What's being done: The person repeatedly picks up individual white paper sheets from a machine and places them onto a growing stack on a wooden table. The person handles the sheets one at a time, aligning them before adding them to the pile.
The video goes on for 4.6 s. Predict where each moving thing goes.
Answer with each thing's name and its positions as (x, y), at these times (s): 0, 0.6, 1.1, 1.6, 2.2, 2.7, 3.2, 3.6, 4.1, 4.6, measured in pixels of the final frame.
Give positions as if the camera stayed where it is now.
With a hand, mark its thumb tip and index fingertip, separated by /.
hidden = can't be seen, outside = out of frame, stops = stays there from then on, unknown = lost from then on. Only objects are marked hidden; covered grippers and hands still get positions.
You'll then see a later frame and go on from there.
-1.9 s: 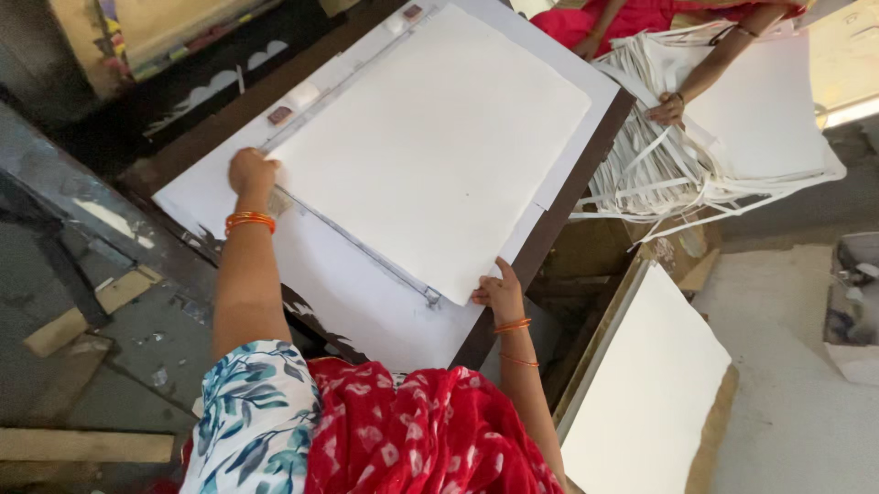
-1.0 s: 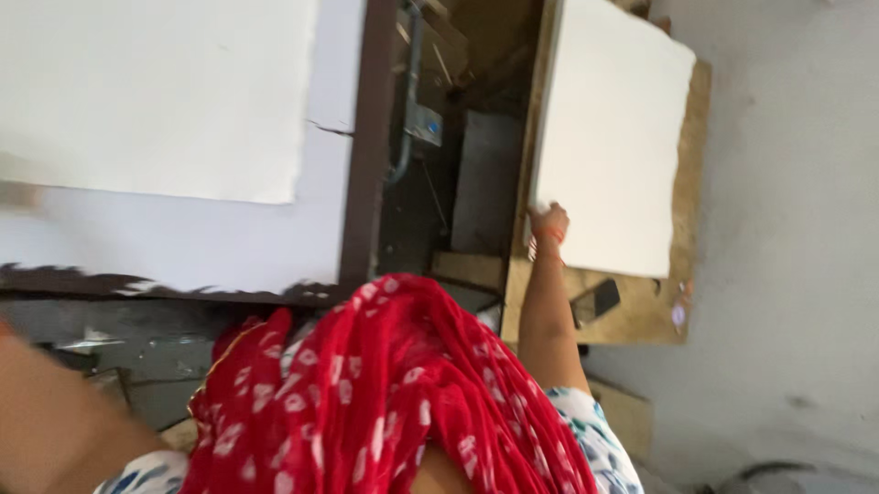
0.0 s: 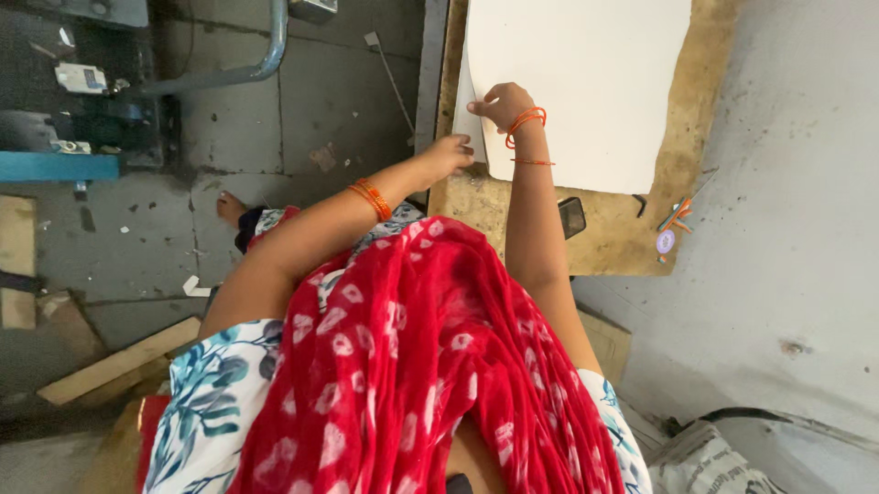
white paper sheet: (577, 75) (569, 42) outside outside outside outside stops
white paper sheet: hidden hidden outside outside outside outside (588, 73) (583, 86) (584, 59) outside
left hand: (472, 159)/(471, 142) (430, 143)/(443, 133) outside outside outside unknown
right hand: (468, 108)/(488, 104) (507, 128)/(520, 123) (511, 170)/(514, 149) outside outside (491, 80)/(523, 79) (489, 107)/(505, 105) (477, 111)/(495, 109) (484, 108)/(501, 109) (531, 175)/(538, 158)

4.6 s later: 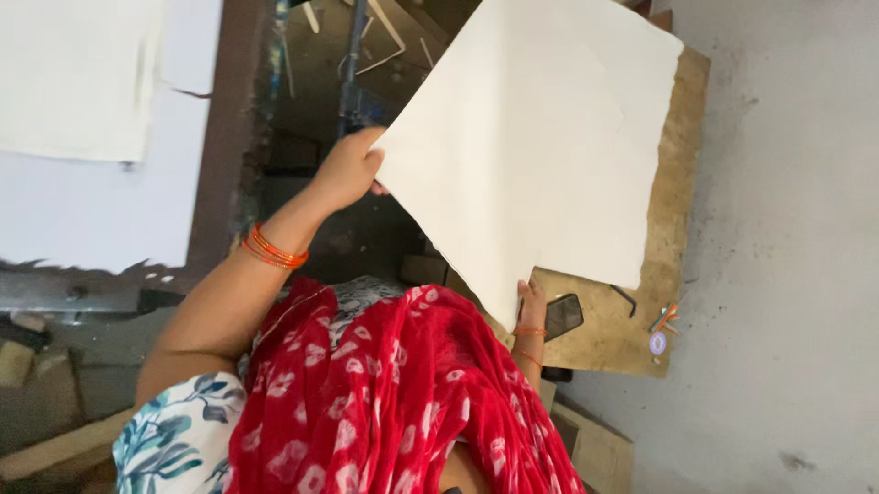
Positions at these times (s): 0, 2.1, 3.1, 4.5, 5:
white paper sheet: (501, 158) hidden hidden outside hidden
white paper sheet: hidden (567, 202) (524, 171) outside hidden
white paper sheet: hidden hidden hidden (536, 143) (572, 154)
right hand: (517, 286)/(523, 274) (492, 222)/(503, 223) (548, 287)/(571, 282) (349, 119)/(345, 105) (489, 195)/(512, 194)

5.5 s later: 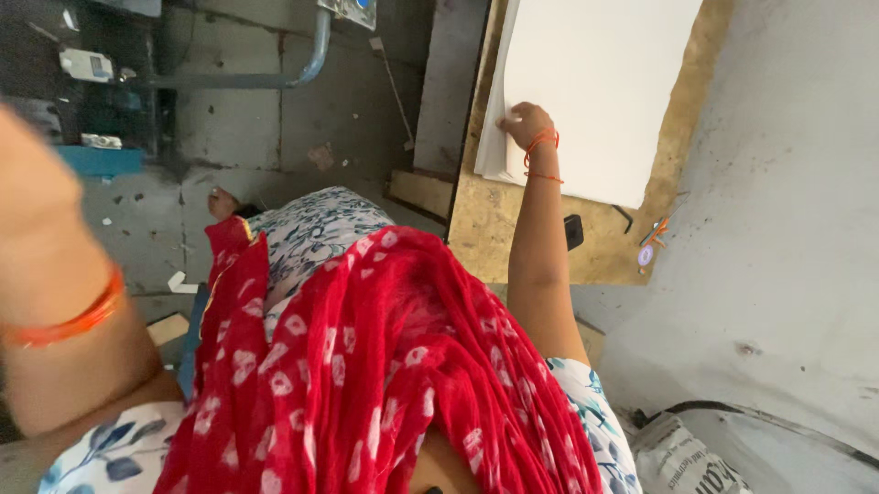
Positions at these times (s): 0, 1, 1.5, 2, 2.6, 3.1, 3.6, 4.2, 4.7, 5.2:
white paper sheet: (593, 85) (591, 88) (502, 34) outside outside hidden hidden hidden hidden hidden
white paper sheet: hidden hidden (663, 35) (663, 35) (663, 35) (621, 10) (608, 97) (598, 103) (585, 68) outside
right hand: (499, 122)/(515, 112) (491, 136)/(505, 127) (536, 188)/(535, 174) outside (373, 14)/outside (499, 83)/(530, 81) (514, 125)/(525, 120) (487, 129)/(497, 129) (552, 161)/(569, 157) (546, 146)/(560, 117)

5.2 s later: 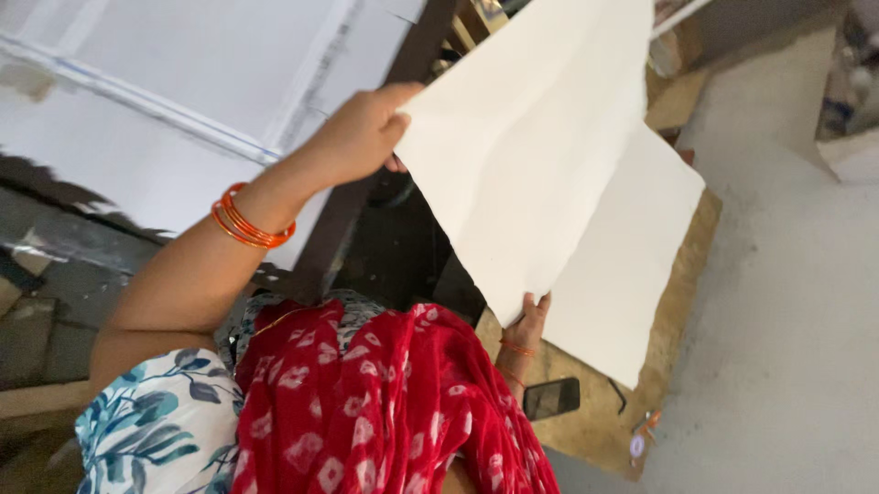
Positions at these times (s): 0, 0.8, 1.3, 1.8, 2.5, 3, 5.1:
white paper sheet: (529, 137) (305, 13) hidden hidden hidden (196, 22) hidden
white paper sheet: (632, 261) (632, 261) (610, 237) (569, 287) (571, 257) (517, 189) hidden
white paper sheet: hidden hidden hidden hidden hidden (641, 240) (578, 268)
left hand: (403, 119)/(427, 95) (95, 57)/(78, 54) unknown
right hand: (528, 295)/(541, 278) (411, 168)/(416, 149) (518, 260)/(537, 263) (496, 282)/(506, 286) (524, 304)/(531, 303) (510, 320)/(518, 308) (508, 263)/(515, 269)

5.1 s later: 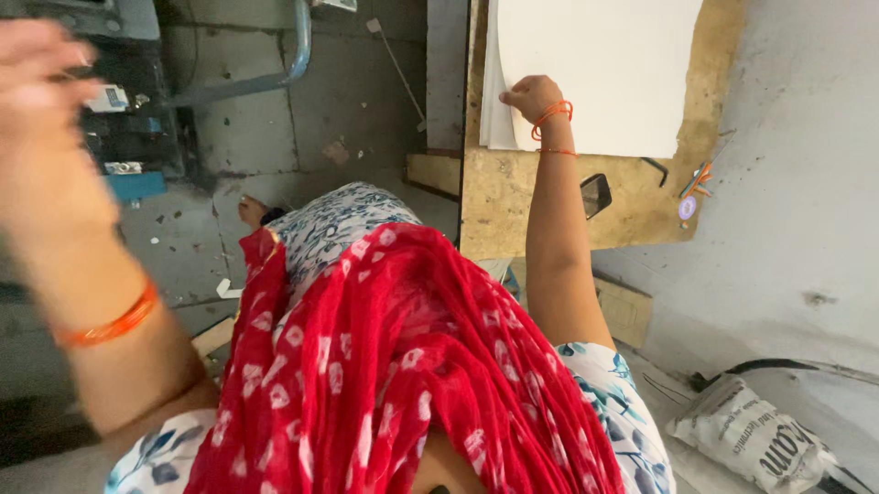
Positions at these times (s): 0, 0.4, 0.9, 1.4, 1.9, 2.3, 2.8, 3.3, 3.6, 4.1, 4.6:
white paper sheet: (593, 66) (591, 77) (591, 78) (593, 69) (596, 61) (594, 61) (583, 31) outside outside outside outside
left hand: (20, 78)/outside (479, 139)/(481, 122) (492, 137)/(500, 132) (492, 136)/(496, 125) (489, 123)/(494, 120) (488, 131)/(497, 126) (482, 142)/(489, 121) (394, 113)/(397, 96) (423, 72)/(444, 32) unknown
right hand: (504, 96)/(515, 97) (493, 99)/(506, 103) (481, 105)/(505, 112) (487, 107)/(510, 114) (482, 114)/(502, 107) (478, 117)/(502, 108) (526, 123)/(525, 122) (589, 154)/(616, 151) (591, 162)/(601, 141) (603, 19)/outside outside

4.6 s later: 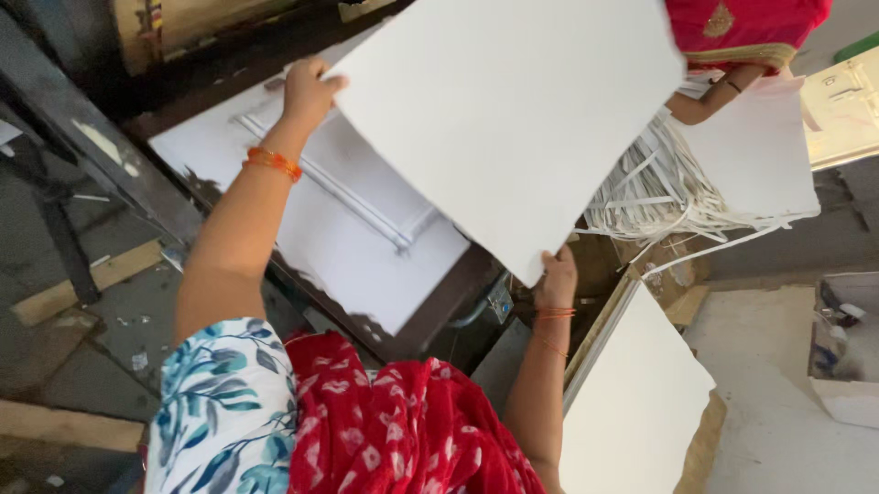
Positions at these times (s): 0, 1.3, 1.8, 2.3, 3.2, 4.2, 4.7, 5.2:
white paper sheet: (508, 110) (346, 185) hidden hidden hidden hidden hidden hidden
stack of white paper sheets: (635, 405) (635, 405) (635, 405) (635, 405) (705, 453) (682, 451) (659, 450) (630, 428)
right hand: (548, 254)/(547, 237) (512, 408)/(532, 420) (515, 424)/(528, 427) (575, 459)/(573, 462) outside outside outside outside

